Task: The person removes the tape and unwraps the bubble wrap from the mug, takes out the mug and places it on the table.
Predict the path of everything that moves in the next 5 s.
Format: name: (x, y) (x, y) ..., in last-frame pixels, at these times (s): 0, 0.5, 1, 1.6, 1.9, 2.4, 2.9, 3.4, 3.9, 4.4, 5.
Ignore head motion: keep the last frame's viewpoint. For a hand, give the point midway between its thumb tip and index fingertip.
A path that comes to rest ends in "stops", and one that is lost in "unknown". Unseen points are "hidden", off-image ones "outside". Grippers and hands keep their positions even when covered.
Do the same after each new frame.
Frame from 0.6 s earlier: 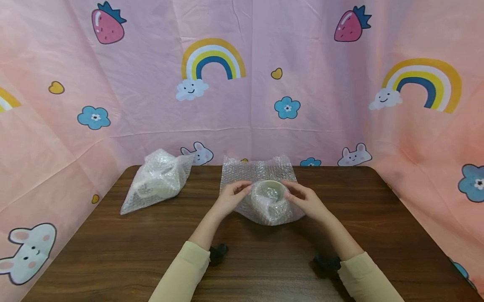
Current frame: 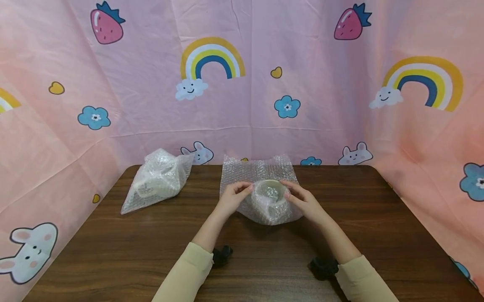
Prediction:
left hand: (246, 187) (244, 187) (242, 186) (237, 186) (234, 187) (229, 191) (221, 203) (218, 210) (213, 219) (212, 220) (206, 212)

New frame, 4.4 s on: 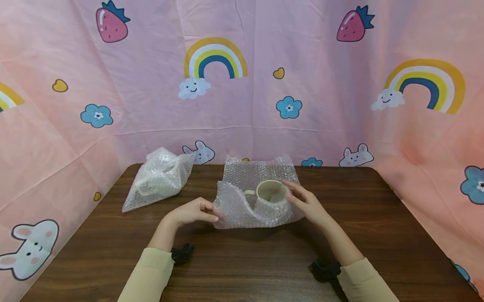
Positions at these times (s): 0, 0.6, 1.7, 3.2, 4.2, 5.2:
clear bubble wrap sheet: (260, 195) (260, 197) (260, 201) (263, 212) stops
left hand: (213, 219) (207, 211) (218, 209) (223, 225) stops
right hand: (277, 188) (281, 185) (297, 194) (298, 223) unknown

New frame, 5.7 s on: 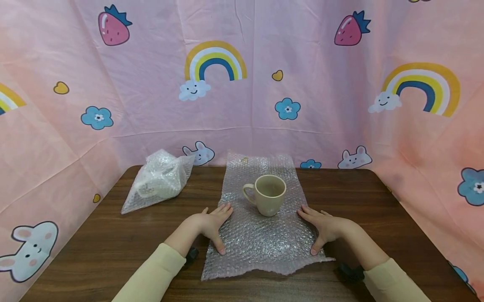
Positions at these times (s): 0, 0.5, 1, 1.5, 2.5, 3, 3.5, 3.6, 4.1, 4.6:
right hand: (295, 231) (295, 230) (292, 224) (286, 204) (274, 190) (266, 192) stops

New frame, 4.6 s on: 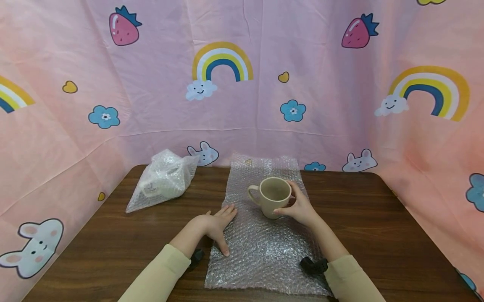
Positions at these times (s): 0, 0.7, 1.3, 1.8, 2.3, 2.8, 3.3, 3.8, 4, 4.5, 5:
beige ceramic mug: (275, 197) (277, 197) (285, 194) (295, 190) (307, 187) (321, 185) (333, 186) (337, 189) stops
right hand: (270, 195) (273, 194) (281, 190) (291, 188) (304, 185) (318, 183) (330, 184) (334, 187) stops

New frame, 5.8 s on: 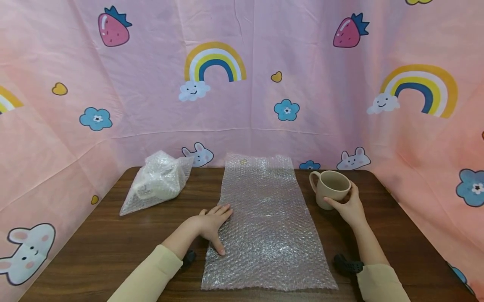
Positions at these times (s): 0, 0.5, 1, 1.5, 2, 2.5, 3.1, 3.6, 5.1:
right hand: (329, 188) (333, 185) (336, 179) (323, 176) (299, 178) (264, 188) (229, 192) (209, 186) (183, 183)

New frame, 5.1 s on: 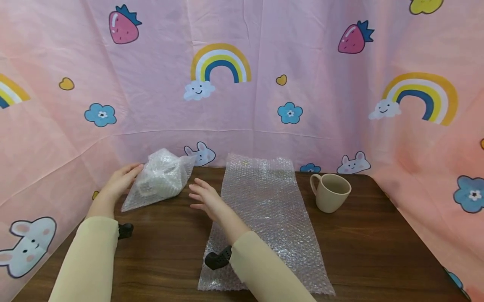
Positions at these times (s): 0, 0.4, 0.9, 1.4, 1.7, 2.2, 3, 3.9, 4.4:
bubble-wrapped white mug: (161, 177) (162, 177) (163, 177) (162, 178) (163, 179) (164, 181) (169, 185) (182, 180) (193, 181)
left hand: (134, 164) (138, 168) (139, 174) (139, 176) (140, 177) (143, 178) (148, 181) (161, 178) (171, 178)
right hand: (184, 181) (179, 181) (177, 182) (178, 184) (177, 185) (177, 186) (178, 188) (188, 185) (199, 185)

